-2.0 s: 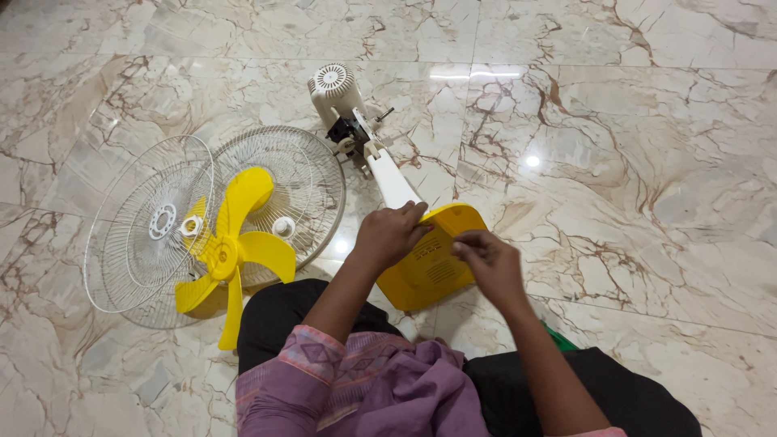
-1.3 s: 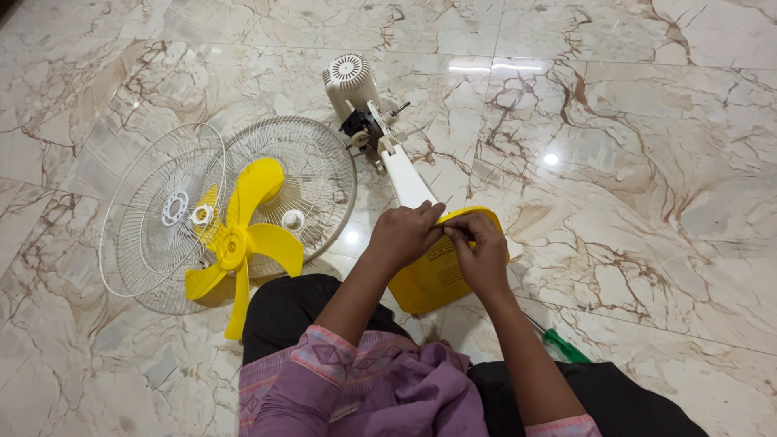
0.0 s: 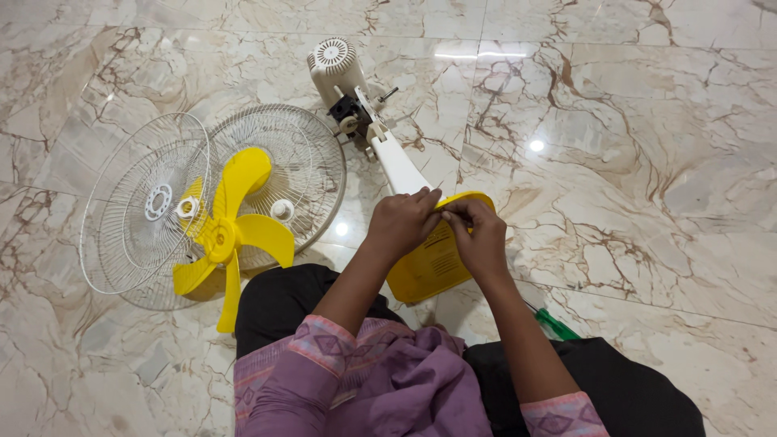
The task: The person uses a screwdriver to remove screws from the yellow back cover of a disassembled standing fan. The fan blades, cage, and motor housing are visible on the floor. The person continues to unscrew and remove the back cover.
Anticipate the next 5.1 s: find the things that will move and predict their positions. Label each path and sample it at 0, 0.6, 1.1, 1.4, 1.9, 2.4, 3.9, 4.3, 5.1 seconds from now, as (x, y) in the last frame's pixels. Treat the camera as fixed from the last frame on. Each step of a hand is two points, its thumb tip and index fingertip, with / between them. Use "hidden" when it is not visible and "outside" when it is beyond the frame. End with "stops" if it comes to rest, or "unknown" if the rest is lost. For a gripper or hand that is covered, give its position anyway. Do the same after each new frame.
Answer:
green-handled screwdriver: (543, 317) (543, 317) (523, 324) (531, 312) (497, 301) (481, 302) (453, 302) (435, 276) (428, 285)
left hand: (439, 214)/(435, 194) (443, 218)/(438, 195) (442, 213)/(442, 205) (442, 216)/(438, 213) (442, 216)/(439, 212) (441, 214)/(437, 210) (447, 215)/(440, 196) stops
right hand: (447, 212)/(451, 208) (526, 327)/(540, 309) (546, 317)/(545, 311) (543, 303)/(563, 301) (515, 284)/(533, 277) (495, 281)/(512, 274) (488, 276)/(502, 279) (481, 246)/(498, 253) (474, 275)/(487, 271)

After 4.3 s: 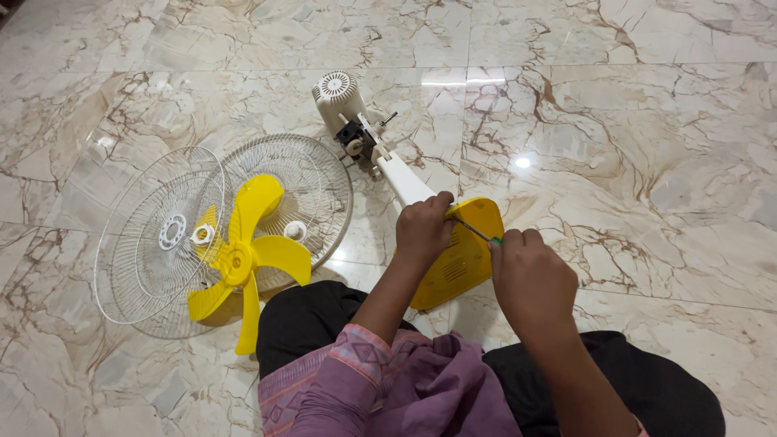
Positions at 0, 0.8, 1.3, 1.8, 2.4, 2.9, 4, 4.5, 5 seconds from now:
green-handled screwdriver: (490, 240) (486, 259) (487, 263) (484, 265) (485, 269) (472, 213) (451, 223) (488, 212) (505, 246)
left hand: (455, 221)/(449, 205) (450, 219)/(446, 206) (449, 220)/(447, 206) (450, 219)/(448, 204) (448, 222)/(446, 205) (447, 239)/(445, 203) (438, 243)/(443, 200) (440, 237)/(437, 206) (444, 233)/(437, 206)
right hand: (493, 244)/(509, 249) (488, 273)/(498, 269) (488, 278)/(502, 263) (482, 276)/(496, 280) (483, 274)/(488, 272) (453, 223)/(467, 214) (450, 226)/(457, 219) (479, 230)/(491, 208) (513, 263)/(514, 244)

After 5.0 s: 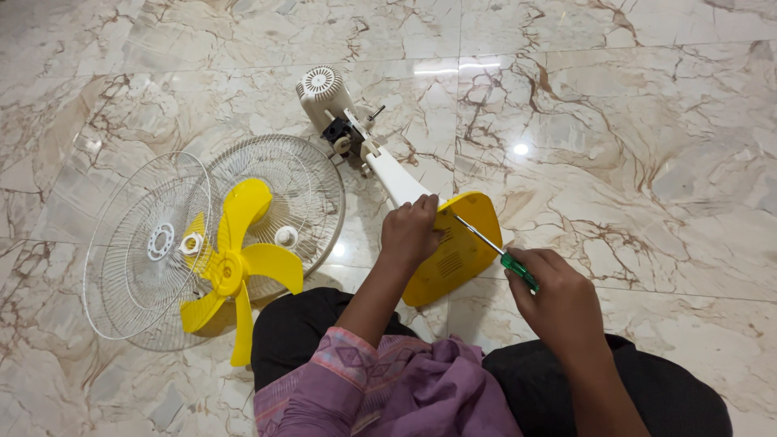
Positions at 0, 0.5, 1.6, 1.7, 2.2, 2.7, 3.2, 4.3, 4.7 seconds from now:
green-handled screwdriver: (501, 252) (490, 257) (477, 267) (478, 267) (478, 268) (468, 272) (474, 269) (487, 265) (485, 263)
right hand: (510, 271)/(511, 251) (495, 276)/(498, 255) (480, 280)/(484, 271) (489, 271)/(480, 277) (480, 283)/(485, 268) (483, 273)/(466, 276) (477, 285)/(484, 274) (493, 282)/(502, 267) (491, 281)/(500, 265)

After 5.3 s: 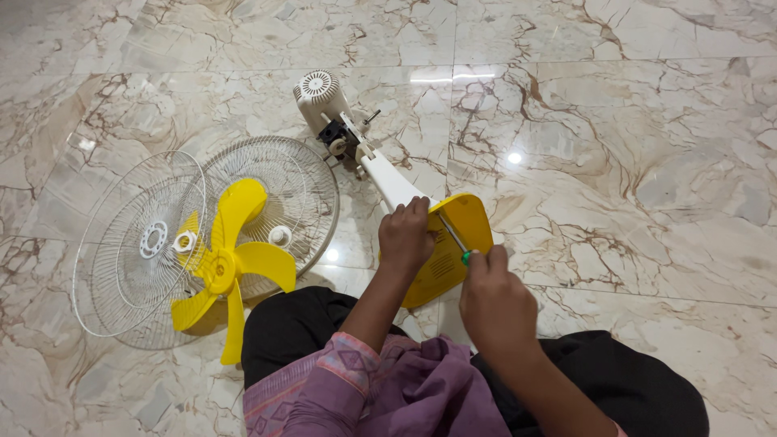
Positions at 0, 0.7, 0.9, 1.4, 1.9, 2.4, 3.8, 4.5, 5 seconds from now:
green-handled screwdriver: (465, 251) (471, 256) (468, 255) (467, 258) (472, 260) (489, 249) (456, 201) (447, 201) (446, 208)
right hand: (469, 270)/(478, 262) (476, 270)/(484, 268) (475, 276)/(480, 274) (469, 276)/(480, 273) (474, 267)/(487, 277) (496, 266)/(505, 249) (438, 213)/(453, 207) stops

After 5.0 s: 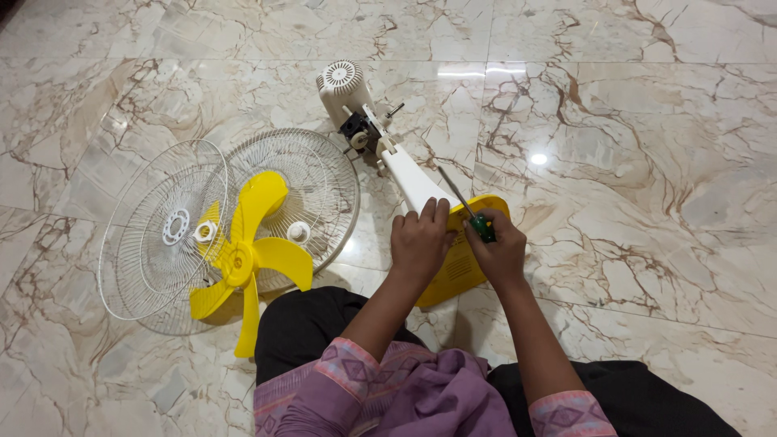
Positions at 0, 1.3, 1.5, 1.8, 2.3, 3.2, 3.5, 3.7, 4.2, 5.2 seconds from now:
green-handled screwdriver: (472, 215) (513, 265) (512, 264) (510, 255) (504, 269) (510, 263) (508, 263) (506, 262) (496, 259) (491, 249)
left hand: (452, 236)/(442, 204) (452, 233)/(442, 209) (451, 233)/(443, 208) (452, 233)/(445, 211) (454, 231)/(447, 206) (461, 227)/(458, 198) (462, 224)/(459, 199) (462, 223)/(460, 199) (461, 221)/(460, 198) (460, 227)/(456, 210)
right hand: (467, 221)/(479, 215) (516, 281)/(521, 262) (516, 280)/(520, 262) (513, 270)/(520, 254) (512, 274)/(514, 271) (513, 280)/(517, 259) (513, 281)/(514, 260) (510, 280)/(512, 260) (496, 270)/(505, 262) (492, 254)/(507, 272)

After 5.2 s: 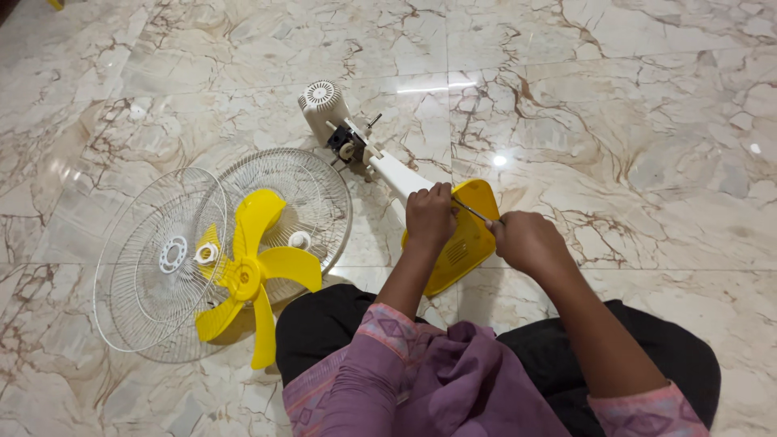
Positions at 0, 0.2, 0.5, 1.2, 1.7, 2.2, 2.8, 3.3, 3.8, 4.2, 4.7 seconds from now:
green-handled screwdriver: (487, 221) (484, 220) (499, 223) (494, 238) (485, 224) (497, 237) (486, 230) (488, 240) (483, 232) (487, 238) (491, 238)
right hand: (489, 224)/(502, 239) (482, 222)/(500, 233) (506, 216)/(506, 238) (504, 251)/(511, 245) (490, 239)/(500, 234) (504, 238)/(502, 245) (504, 250)/(505, 244) (497, 242)/(495, 254) (498, 254)/(499, 244) (496, 233)/(486, 249) (490, 253)/(499, 238)

